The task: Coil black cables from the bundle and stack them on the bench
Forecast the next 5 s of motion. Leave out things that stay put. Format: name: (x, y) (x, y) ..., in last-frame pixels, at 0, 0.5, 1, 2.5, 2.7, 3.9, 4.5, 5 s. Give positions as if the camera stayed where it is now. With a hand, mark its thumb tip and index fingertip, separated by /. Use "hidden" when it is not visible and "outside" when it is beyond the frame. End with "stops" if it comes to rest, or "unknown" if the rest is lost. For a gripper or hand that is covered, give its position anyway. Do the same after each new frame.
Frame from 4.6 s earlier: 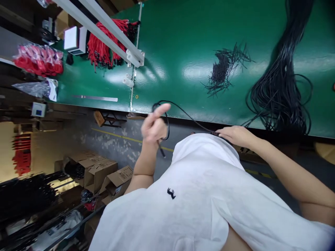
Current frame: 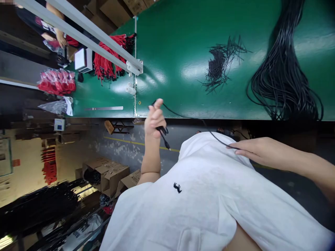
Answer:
black USB cable: (163, 122) (178, 110) (172, 121) (190, 129) (159, 122) (178, 128) (198, 128) (202, 128)
left hand: (152, 103)/(160, 102) (164, 99)/(175, 104) (146, 106)/(153, 114) (179, 119)/(187, 128) unknown
right hand: (237, 147)/(228, 145) (269, 91)/(273, 76) (204, 112)/(201, 116) (219, 117)/(217, 123) (232, 126)/(232, 132) (249, 117)/(248, 122) (217, 132)/(220, 136) (210, 129)/(214, 133)

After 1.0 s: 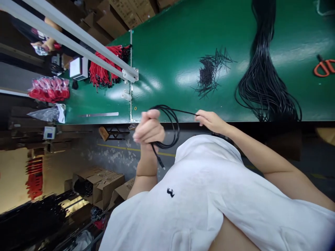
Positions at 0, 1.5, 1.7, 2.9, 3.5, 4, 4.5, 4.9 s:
black USB cable: (166, 124) (185, 132) (155, 126) (173, 131) (192, 130) (195, 130) (171, 130) (185, 127)
left hand: (141, 110)/(147, 117) (173, 122)/(181, 130) unknown
right hand: (197, 115)/(195, 119) (211, 119)/(210, 125) (224, 127)/(225, 133) (239, 119)/(239, 123) (209, 133)/(213, 137) (202, 130)/(207, 135) (229, 120)/(229, 121) (216, 127)/(215, 109)

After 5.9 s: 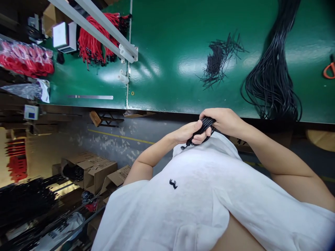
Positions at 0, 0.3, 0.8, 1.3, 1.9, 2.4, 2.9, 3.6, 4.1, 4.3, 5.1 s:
black USB cable: (202, 128) (203, 127) (195, 110) (167, 112) (174, 125) (190, 120) (203, 128) (200, 107) (199, 96) (195, 98) (200, 123)
left hand: (203, 121)/(209, 136) (204, 127)/(204, 139) (185, 101)/(186, 119) (139, 100)/(157, 97) (167, 124)/(178, 121) (200, 129)/(204, 132) (212, 140)/(208, 149) (200, 112)/(200, 114) (193, 107)/(195, 109) (195, 108)/(197, 109) (198, 117)/(196, 129)
right hand: (208, 120)/(201, 122) (206, 121)/(201, 123) (199, 102)/(200, 107) (217, 118)/(217, 119) (260, 97)/(259, 94) (214, 127)/(212, 130) (197, 127)/(188, 119) (199, 104)/(201, 111) (202, 100)/(204, 104) (195, 107)/(202, 113) (200, 115)/(192, 111)

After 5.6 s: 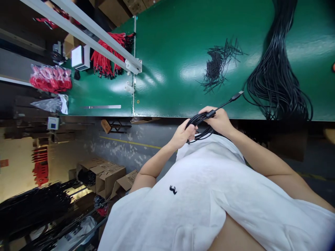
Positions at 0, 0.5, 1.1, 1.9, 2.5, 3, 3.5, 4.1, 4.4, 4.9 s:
black USB cable: (201, 125) (192, 106) (201, 129) (186, 113) (178, 108) (177, 106) (180, 103) (199, 103) (192, 106) (186, 122)
black twist tie: hidden hidden hidden hidden hidden hidden (243, 80) (193, 105) (192, 111) hidden
left hand: (194, 122)/(195, 126) (185, 109)/(193, 114) (196, 114)/(198, 127) (178, 110)/(182, 118) (173, 116)/(178, 119) (172, 103)/(175, 112) (177, 103)/(184, 107) (194, 105)/(197, 109) (191, 110)/(192, 106) (192, 113)/(193, 119)
right hand: (200, 115)/(200, 115) (201, 108)/(201, 112) (200, 117)/(192, 115) (190, 109)/(195, 117) (181, 112)/(181, 117) (230, 88)/(230, 88) (244, 80)/(244, 79) (196, 108)/(197, 110) (195, 112)/(196, 115) (193, 116)/(191, 118)

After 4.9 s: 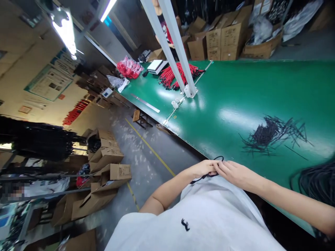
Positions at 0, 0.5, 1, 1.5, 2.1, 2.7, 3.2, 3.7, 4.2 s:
black USB cable: (213, 169) (213, 175) (207, 147) (209, 142) (215, 149) (210, 135) (210, 101) (200, 109) (193, 106)
left hand: (225, 168)/(221, 171) (231, 169)/(222, 170) (224, 152)/(225, 140) (223, 148)/(221, 144) (221, 149)/(219, 145) (221, 139)/(224, 138) (215, 121)/(216, 126) (201, 124)/(202, 122) (201, 126)/(203, 119)
right hand: (224, 171)/(219, 169) (226, 166)/(229, 170) (226, 147)/(228, 149) (223, 147)/(226, 149) (222, 145)/(225, 148) (224, 138)/(223, 143) (212, 142)/(214, 139) (208, 126)/(215, 118) (207, 120)/(207, 117)

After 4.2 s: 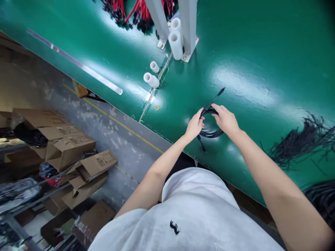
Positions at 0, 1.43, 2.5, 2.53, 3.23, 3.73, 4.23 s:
black USB cable: (210, 121) hidden hidden hidden hidden (144, 130) (144, 130)
smartphone with red wallpaper: hidden hidden (139, 97) (139, 96) (124, 125) (110, 152) (89, 174)
left hand: (202, 121)/(204, 108) (180, 154)/(182, 150) (164, 175)/(167, 170) (162, 175)/(166, 170) unknown

